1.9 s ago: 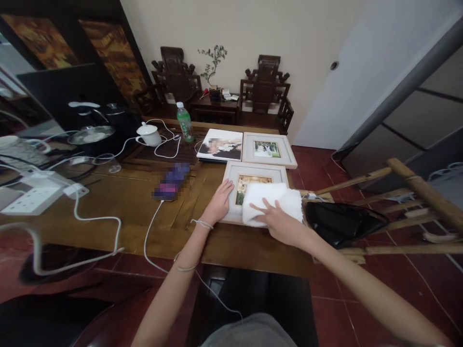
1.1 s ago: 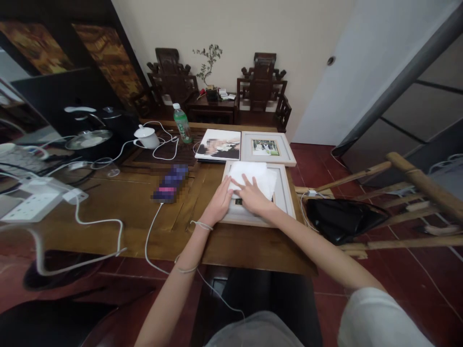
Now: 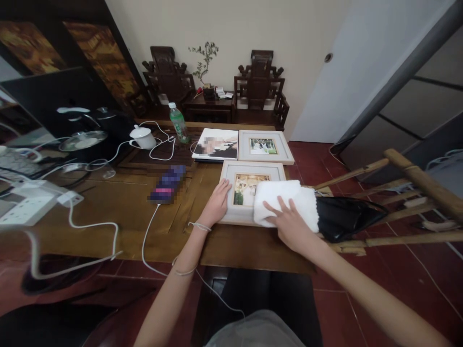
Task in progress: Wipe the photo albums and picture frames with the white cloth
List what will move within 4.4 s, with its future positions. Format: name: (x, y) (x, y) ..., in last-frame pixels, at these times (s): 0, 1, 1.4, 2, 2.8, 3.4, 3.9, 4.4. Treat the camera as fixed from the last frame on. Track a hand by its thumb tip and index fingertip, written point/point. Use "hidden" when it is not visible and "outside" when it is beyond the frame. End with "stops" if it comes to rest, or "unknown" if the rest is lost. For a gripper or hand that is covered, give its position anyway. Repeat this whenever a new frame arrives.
white cloth: (287, 204) (270, 215) (275, 169) (269, 204) (277, 177) (260, 187) (270, 207) (286, 214)
left hand: (228, 194)/(234, 185) (228, 194)/(235, 186) (228, 194)/(236, 187) (228, 194)/(234, 187) (228, 195)/(234, 187) (228, 191)/(232, 181) (227, 190)/(225, 176) (224, 200)/(222, 197)
right hand: (284, 228)/(262, 219) (283, 240)/(251, 229) (280, 184)/(257, 173) (272, 227)/(245, 219) (272, 194)/(257, 186) (257, 206)/(238, 195) (273, 227)/(248, 228) (297, 242)/(271, 237)

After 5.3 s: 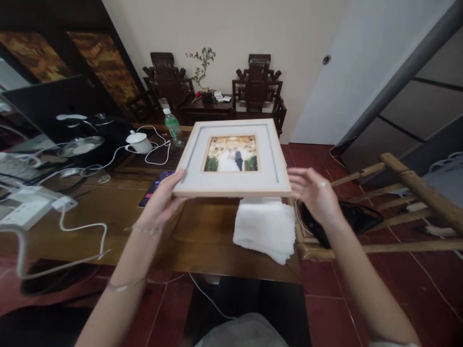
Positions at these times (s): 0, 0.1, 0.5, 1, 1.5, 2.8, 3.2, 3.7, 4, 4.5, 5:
white cloth: (265, 228) (265, 228) (265, 228) (265, 228) (265, 228) (264, 227) (286, 233) (329, 230) (343, 240) (272, 201) (277, 185)
light wooden frame with golden wedding photo: (231, 155) (246, 148) (260, 141) (256, 145) stops
white album with wedding couple cover: (206, 149) (206, 149) (206, 149) (206, 149) (206, 149) (209, 148) (199, 142) (200, 172) (225, 214) (234, 204) (235, 201)
right hand: (300, 171)/(282, 174) (300, 152)/(287, 156) (287, 146)/(290, 148) (279, 150)/(283, 150) (279, 151)/(282, 149) (244, 240)/(241, 241) (293, 230)/(292, 224) (333, 229)/(347, 221) (346, 236)/(364, 225) (279, 219)/(266, 221) (277, 203)/(261, 199)

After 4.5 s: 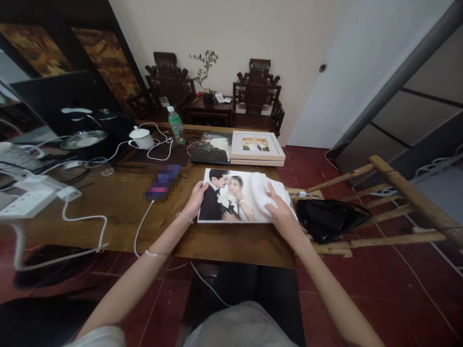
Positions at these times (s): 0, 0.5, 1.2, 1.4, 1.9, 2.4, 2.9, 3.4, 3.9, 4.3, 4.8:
white cloth: (271, 196) (275, 182) (263, 193) (262, 194) (262, 198) (261, 183) (263, 196) (262, 191) (262, 187) (264, 215) (260, 177)
left hand: (212, 183)/(210, 186) (214, 181)/(213, 184) (217, 187)/(210, 183) (221, 197)/(217, 184) (221, 198)/(222, 186) stops
right hand: (277, 211)/(265, 213) (275, 197)/(260, 194) (264, 210)/(248, 208) (264, 209)/(248, 207) (266, 220)/(247, 216) (265, 199)/(249, 192) (267, 217)/(249, 210) (266, 209)/(248, 202) (266, 200)/(249, 193) (270, 239)/(251, 238) (261, 189)/(246, 183)

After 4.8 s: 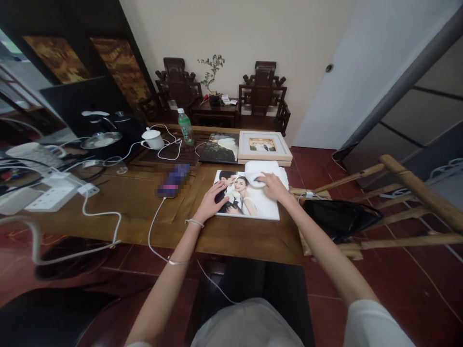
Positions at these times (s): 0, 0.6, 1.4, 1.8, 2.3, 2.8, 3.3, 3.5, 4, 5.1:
white cloth: (267, 176) (267, 207) (267, 214) (260, 180) (260, 201) (256, 183) (253, 204) (255, 210) (243, 186) (231, 174)
left hand: (230, 197)/(230, 186) (229, 198)/(229, 184) (230, 198)/(229, 184) (229, 198)/(230, 184) (226, 194)/(228, 181) (226, 194)/(227, 181) (223, 193)/(227, 181) (223, 193)/(227, 181) (217, 187)/(221, 176) (224, 194)/(227, 184)
right hand: (269, 188)/(253, 181) (273, 228)/(253, 223) (270, 236)/(255, 233) (259, 194)/(248, 189) (260, 220)/(246, 217) (253, 197)/(242, 192) (252, 224)/(238, 221) (258, 233)/(241, 229) (239, 204)/(227, 200) (222, 177)/(217, 174)

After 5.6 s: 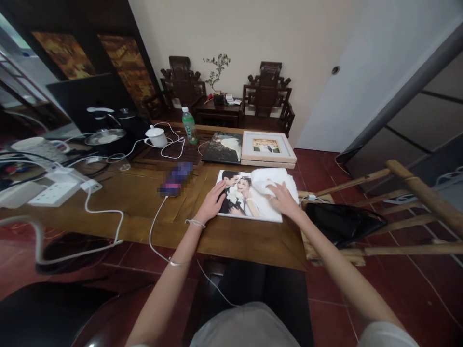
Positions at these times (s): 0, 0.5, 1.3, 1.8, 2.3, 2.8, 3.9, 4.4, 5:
white cloth: (275, 186) (272, 199) (273, 214) (270, 186) (271, 186) (271, 207) (263, 211) (263, 176) (256, 209)
right hand: (270, 196)/(262, 190) (271, 216)/(260, 210) (275, 240)/(262, 237) (266, 197)/(257, 192) (267, 201)/(259, 196) (271, 225)/(261, 223) (263, 234)/(249, 229) (255, 183)/(249, 178) (255, 233)/(241, 228)

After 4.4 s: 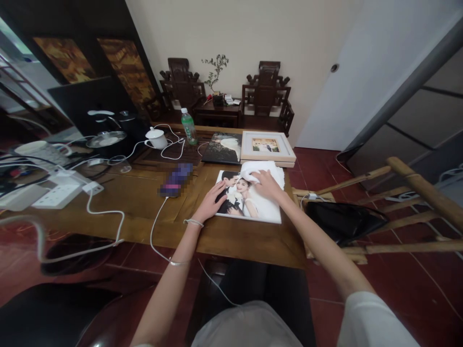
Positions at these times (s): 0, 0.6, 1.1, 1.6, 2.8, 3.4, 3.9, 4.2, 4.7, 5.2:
white cloth: (263, 175) (256, 208) (256, 174) (253, 209) (239, 205) (251, 180) (244, 176) (276, 178) (272, 207) (271, 176)
left hand: (228, 195)/(230, 184) (225, 194)/(230, 183) (225, 194)/(230, 183) (224, 193)/(229, 183) (215, 188)/(217, 175) (226, 194)/(230, 185) (226, 195)/(231, 185) (226, 195)/(230, 185) (230, 197)/(231, 185) (230, 197)/(230, 186)
right hand: (254, 182)/(248, 178) (255, 232)/(241, 227) (249, 181)/(241, 176) (249, 235)/(237, 230) (238, 230)/(225, 231) (237, 186)/(235, 181) (232, 178)/(231, 177) (266, 182)/(264, 180) (266, 224)/(259, 224) (260, 175)/(259, 176)

